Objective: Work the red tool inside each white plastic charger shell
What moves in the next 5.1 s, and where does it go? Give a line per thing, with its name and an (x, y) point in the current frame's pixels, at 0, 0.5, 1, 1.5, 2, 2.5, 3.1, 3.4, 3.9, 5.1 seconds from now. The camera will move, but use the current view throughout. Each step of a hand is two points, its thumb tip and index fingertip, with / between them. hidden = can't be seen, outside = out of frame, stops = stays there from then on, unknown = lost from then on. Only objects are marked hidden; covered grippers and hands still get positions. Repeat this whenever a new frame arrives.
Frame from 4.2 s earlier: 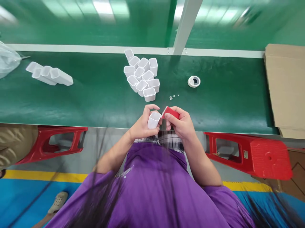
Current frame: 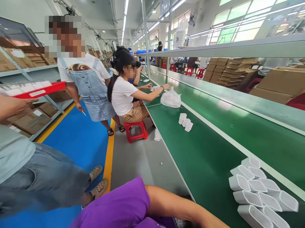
white plastic charger shell: hidden outside (208, 148) (196, 129) stops
white plastic charger shell: (239, 184) (239, 184) (239, 184) (239, 184) (230, 164) outside outside outside outside outside

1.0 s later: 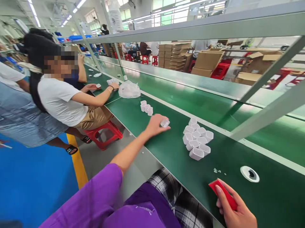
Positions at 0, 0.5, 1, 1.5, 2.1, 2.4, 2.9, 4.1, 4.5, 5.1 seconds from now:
red flat tool: (223, 194) (223, 193) (222, 194) (223, 193) (231, 196) (227, 194) (227, 194) (232, 199) (217, 195) (211, 193)
white plastic charger shell: (165, 124) (155, 111) stops
white plastic charger shell: (188, 139) (188, 139) (181, 129) (190, 170) (199, 187) (199, 187) (198, 185) (198, 189) (196, 184) (194, 177)
left hand: (170, 128)/(168, 121) (171, 122)/(173, 114) (183, 134)/(179, 128) (194, 179)/(196, 169) (205, 198)/(208, 190) (204, 200)/(205, 191) (204, 199)/(204, 190) (205, 198)/(212, 191) (203, 196)/(210, 188) (199, 197)/(198, 171)
right hand: (218, 184)/(216, 180) (218, 186)/(214, 179) (218, 187)/(214, 179) (217, 187)/(214, 183) (217, 186)/(214, 180) (215, 184)/(211, 176) (216, 184)/(210, 177) (215, 187)/(212, 175) (214, 187)/(210, 176) (206, 184)/(199, 174)

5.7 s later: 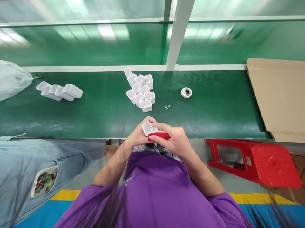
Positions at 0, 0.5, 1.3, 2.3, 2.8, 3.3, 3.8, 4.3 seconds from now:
red flat tool: (159, 136) (164, 131) (163, 138) (166, 126) (175, 134) (165, 137) (170, 127) (172, 126)
white plastic charger shell: (148, 129) (150, 133) (155, 134) (156, 136) (156, 132) (160, 131) (152, 135) (134, 120)
left hand: (158, 140)/(153, 127) (157, 142)/(154, 131) (157, 144)/(155, 135) (157, 143)/(156, 135) (161, 132)/(159, 126) (159, 131)/(159, 126) (157, 133)/(157, 129) (144, 120)/(136, 112)
right hand: (152, 136)/(150, 125) (157, 128)/(153, 118) (158, 135)/(153, 117) (162, 124)/(159, 111) (168, 129)/(164, 116) (162, 132)/(160, 118) (162, 123)/(159, 113) (168, 122)/(167, 114)

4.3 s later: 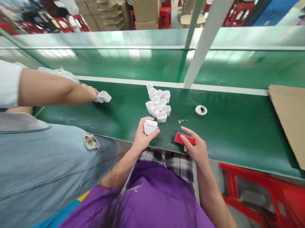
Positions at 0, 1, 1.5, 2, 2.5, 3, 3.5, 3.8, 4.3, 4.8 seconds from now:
red flat tool: (184, 139) (182, 139) (184, 138) (181, 147) (182, 140) (177, 140) (185, 140) (181, 144) (174, 139) (179, 142)
white plastic charger shell: (151, 127) (116, 99) stops
white plastic charger shell: (150, 106) (149, 105) (164, 135) (170, 138) (168, 141) (168, 144) (169, 144) (169, 147) (166, 143) (166, 141)
left hand: (158, 129)/(152, 121) (151, 110)/(148, 102) (166, 143)/(168, 130) (175, 145)/(175, 137) (170, 143)/(176, 137) (173, 142)/(175, 140) (172, 142)/(175, 139) (172, 143)/(174, 141) (171, 141)/(173, 138) (170, 140)/(171, 138)
right hand: (181, 135)/(180, 127) (179, 138)/(175, 132) (182, 137)/(180, 133) (174, 146)/(175, 145) (175, 136)/(179, 137) (173, 137)/(175, 134) (174, 135)/(175, 133) (172, 140)/(173, 138) (170, 137)/(169, 134) (172, 138)/(170, 131)

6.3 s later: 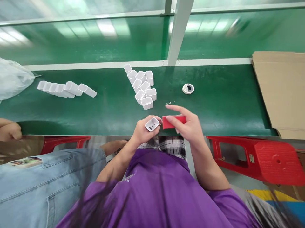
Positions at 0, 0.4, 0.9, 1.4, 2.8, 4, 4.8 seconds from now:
red flat tool: (174, 122) (165, 127) (171, 119) (164, 126) (175, 120) (180, 130) (182, 119)
white plastic charger shell: (152, 125) (152, 128) (152, 124) (150, 126) (157, 132) (158, 131) (125, 114)
left hand: (159, 127)/(160, 122) (160, 130)/(162, 123) (160, 130)/(156, 119) (151, 126)/(156, 125) (161, 135)/(160, 129) (165, 136)/(161, 125) (134, 115)/(127, 109)
right hand: (163, 117)/(161, 107) (161, 117)/(160, 107) (164, 115)/(161, 105) (159, 117)/(156, 108) (168, 117)/(167, 110) (172, 124)/(167, 114) (176, 111)/(176, 106)

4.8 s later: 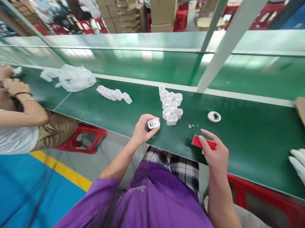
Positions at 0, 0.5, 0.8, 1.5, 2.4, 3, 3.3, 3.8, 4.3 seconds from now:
red flat tool: (203, 143) (197, 141) (197, 141) (198, 138) (194, 143) (183, 144) (190, 145) (182, 143) (183, 144)
white plastic charger shell: (153, 124) (128, 101) (117, 91) stops
white plastic charger shell: (162, 89) (162, 89) (162, 89) (156, 125) (176, 138) (176, 138) (175, 137) (176, 137) (173, 137)
left hand: (158, 126)/(154, 119) (127, 98)/(123, 94) (147, 94)/(145, 84) (156, 128)/(162, 115) (177, 143)/(179, 137) (182, 144)/(179, 137) (181, 144)/(179, 137) (180, 142)/(179, 136) (179, 146)/(177, 138)
right hand: (199, 134)/(199, 129) (193, 136)/(192, 131) (194, 135)/(191, 132) (193, 136)/(195, 136) (187, 140)/(187, 138) (177, 142)/(179, 139) (185, 144)/(184, 137) (175, 138)/(177, 142) (176, 141)/(177, 140)

